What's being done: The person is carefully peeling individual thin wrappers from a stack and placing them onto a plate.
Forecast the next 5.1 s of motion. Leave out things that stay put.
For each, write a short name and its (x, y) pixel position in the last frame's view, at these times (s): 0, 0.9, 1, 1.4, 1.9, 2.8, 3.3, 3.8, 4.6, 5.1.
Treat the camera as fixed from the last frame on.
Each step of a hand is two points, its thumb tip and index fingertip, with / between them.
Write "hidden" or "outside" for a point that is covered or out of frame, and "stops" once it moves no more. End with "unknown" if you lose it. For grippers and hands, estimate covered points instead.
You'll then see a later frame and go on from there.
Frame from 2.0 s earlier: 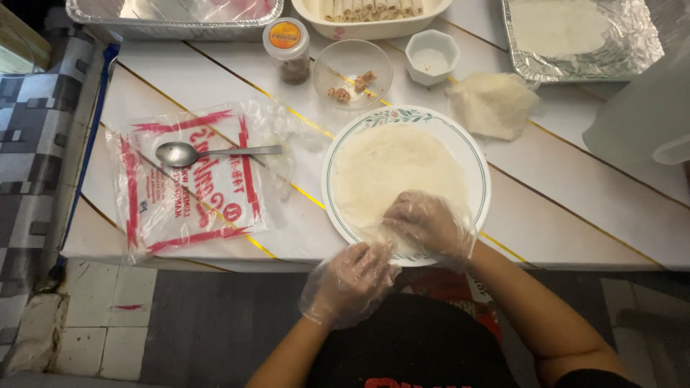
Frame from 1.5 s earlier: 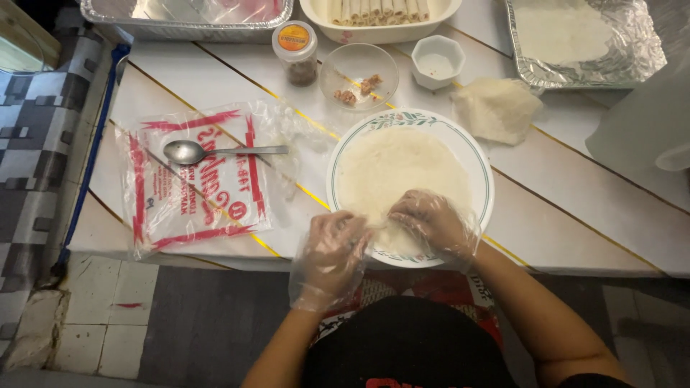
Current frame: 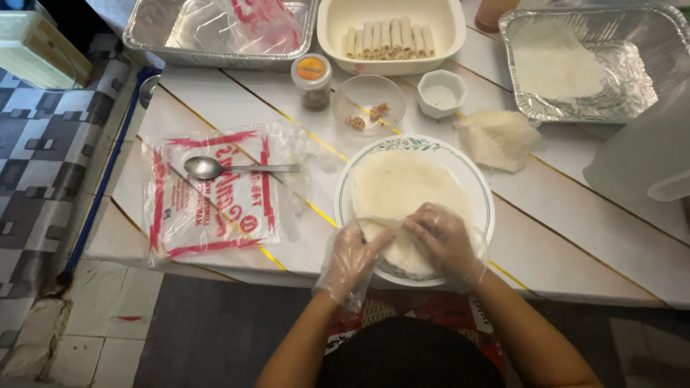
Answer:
stack of round thin wrappers: (408, 205) (427, 205) (429, 205) (436, 203) (420, 205) (420, 211) (418, 228) (421, 230) (414, 230) (411, 223)
thin translucent wrapper sheet: hidden hidden hidden hidden hidden hidden (416, 196) (419, 187) (433, 186) (440, 187)
left hand: (388, 250)/(382, 237) (390, 208)/(377, 171) (391, 204)/(381, 181) (378, 229)/(394, 244) (358, 207)/(370, 189) (404, 230)/(395, 204) (396, 244)/(396, 228) (396, 204)/(394, 197) (382, 224)/(390, 215) (389, 218)/(369, 202)
right hand: (404, 222)/(400, 226) (466, 182)/(461, 197) (469, 180)/(464, 196) (477, 178)/(470, 189) (446, 201)/(441, 208) (395, 230)/(403, 233) (414, 217)/(413, 225) (430, 208)/(428, 221) (404, 197)/(406, 204) (448, 166)/(444, 175)

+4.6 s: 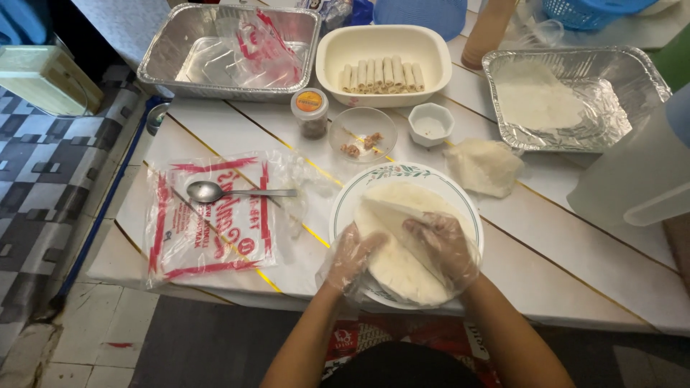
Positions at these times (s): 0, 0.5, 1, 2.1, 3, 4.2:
stack of round thin wrappers: (401, 259) (398, 252) (407, 253) (395, 266) (355, 218) (355, 218)
thin translucent wrapper sheet: (414, 218) (423, 218) (448, 209) (429, 227) (382, 235) (410, 212)
left hand: (372, 251)/(380, 244) (378, 247)/(360, 230) (383, 247)/(365, 232) (339, 220)/(375, 221) (324, 230)/(361, 206) (349, 226)/(367, 207)
right hand: (387, 228)/(389, 234) (429, 198)/(426, 206) (479, 180)/(476, 184) (459, 146)/(455, 162) (390, 288)/(383, 273) (421, 240)/(402, 238)

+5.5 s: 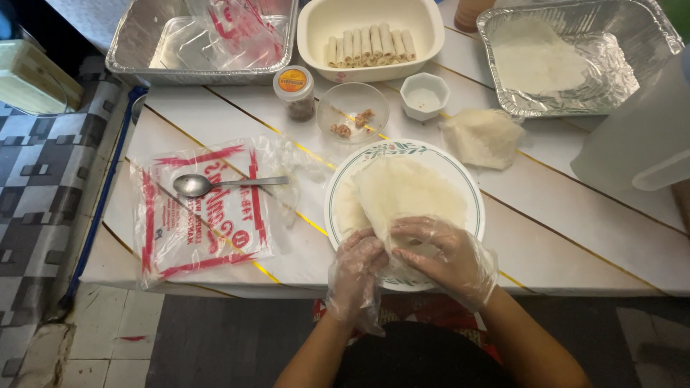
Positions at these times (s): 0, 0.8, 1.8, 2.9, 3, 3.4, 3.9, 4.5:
left hand: (381, 237)/(383, 229) (378, 240)/(381, 241) (379, 247)/(384, 244) (385, 241)/(385, 245) (387, 242)/(387, 246) (389, 245)/(390, 250) (396, 246)/(397, 252) (394, 249)/(393, 257)
right hand: (394, 250)/(390, 230) (384, 244)/(391, 241) (387, 254)/(393, 237) (395, 246)/(394, 241) (391, 248)/(394, 242) (397, 246)/(395, 241) (393, 246)/(399, 245) (392, 251)/(398, 249)

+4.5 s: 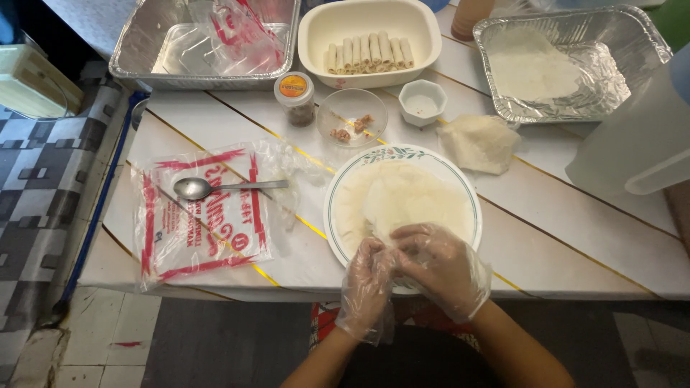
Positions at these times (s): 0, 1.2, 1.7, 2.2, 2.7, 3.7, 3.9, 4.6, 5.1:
thin translucent wrapper sheet: (416, 216) (416, 212) (415, 213) (412, 213) (413, 220) (413, 237) (410, 243) (413, 241) (415, 235)
left hand: (392, 252)/(391, 259) (394, 245)/(391, 251) (393, 248)/(389, 255) (400, 238)/(379, 228) (401, 244)/(402, 252) (394, 252)/(389, 235) (363, 231)/(383, 224) (396, 238)/(407, 253) (411, 242)/(403, 244)
right hand: (390, 253)/(396, 251) (408, 248)/(408, 253) (402, 244)/(403, 246) (408, 247)/(404, 256) (415, 236)/(411, 235) (426, 232)/(419, 240) (418, 248)/(413, 245) (427, 233)/(424, 238) (427, 226)/(419, 231)

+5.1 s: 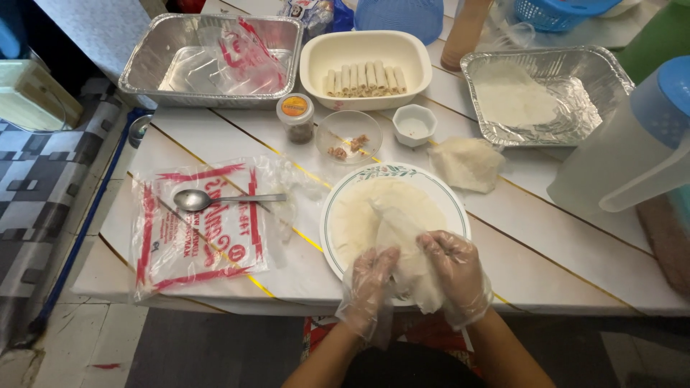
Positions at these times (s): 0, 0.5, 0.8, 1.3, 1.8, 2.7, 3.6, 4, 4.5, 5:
thin translucent wrapper sheet: (410, 248) (408, 256) (411, 266) (414, 264) (412, 268) (409, 263) (410, 252) stops
left hand: (407, 255)/(398, 258) (397, 238)/(393, 242) (392, 244)/(398, 256) (395, 248)/(397, 259) (394, 239)/(392, 250) (396, 240)/(393, 245) (397, 230)/(394, 242) (399, 234)/(399, 245) (394, 226)/(390, 225) (379, 223)/(380, 238)
right hand: (422, 238)/(414, 244) (416, 243)/(413, 251) (411, 240)/(410, 244) (424, 237)/(414, 252) (403, 248)/(403, 253) (416, 232)/(404, 243) (423, 232)/(412, 238) (412, 228)/(408, 235) (411, 229)/(407, 236) (428, 223)/(421, 230)

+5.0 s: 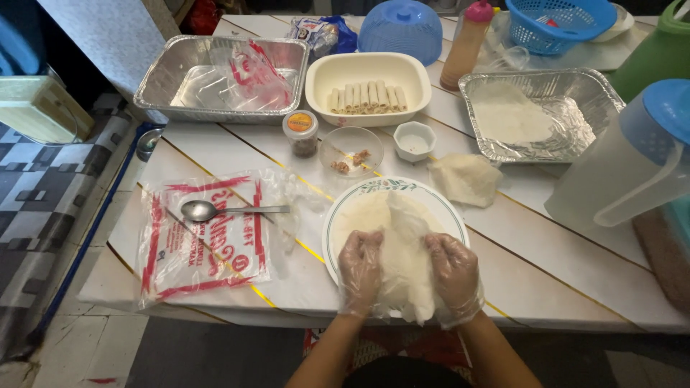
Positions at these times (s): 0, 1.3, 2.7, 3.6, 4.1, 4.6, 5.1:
thin translucent wrapper sheet: (408, 261) (399, 246) (402, 264) (408, 274) (404, 263) (410, 268) (411, 265)
left hand: (379, 233)/(380, 248) (368, 245)/(345, 254) (368, 251)/(375, 270) (380, 250)/(373, 252) (372, 241)/(375, 259) (371, 251)/(378, 236) (380, 241)/(377, 252)
right hand: (426, 234)/(419, 241) (408, 298)/(410, 312) (402, 219)/(400, 229) (382, 243)/(389, 237) (405, 222)/(403, 227) (404, 228)/(403, 232) (399, 226)/(400, 227)

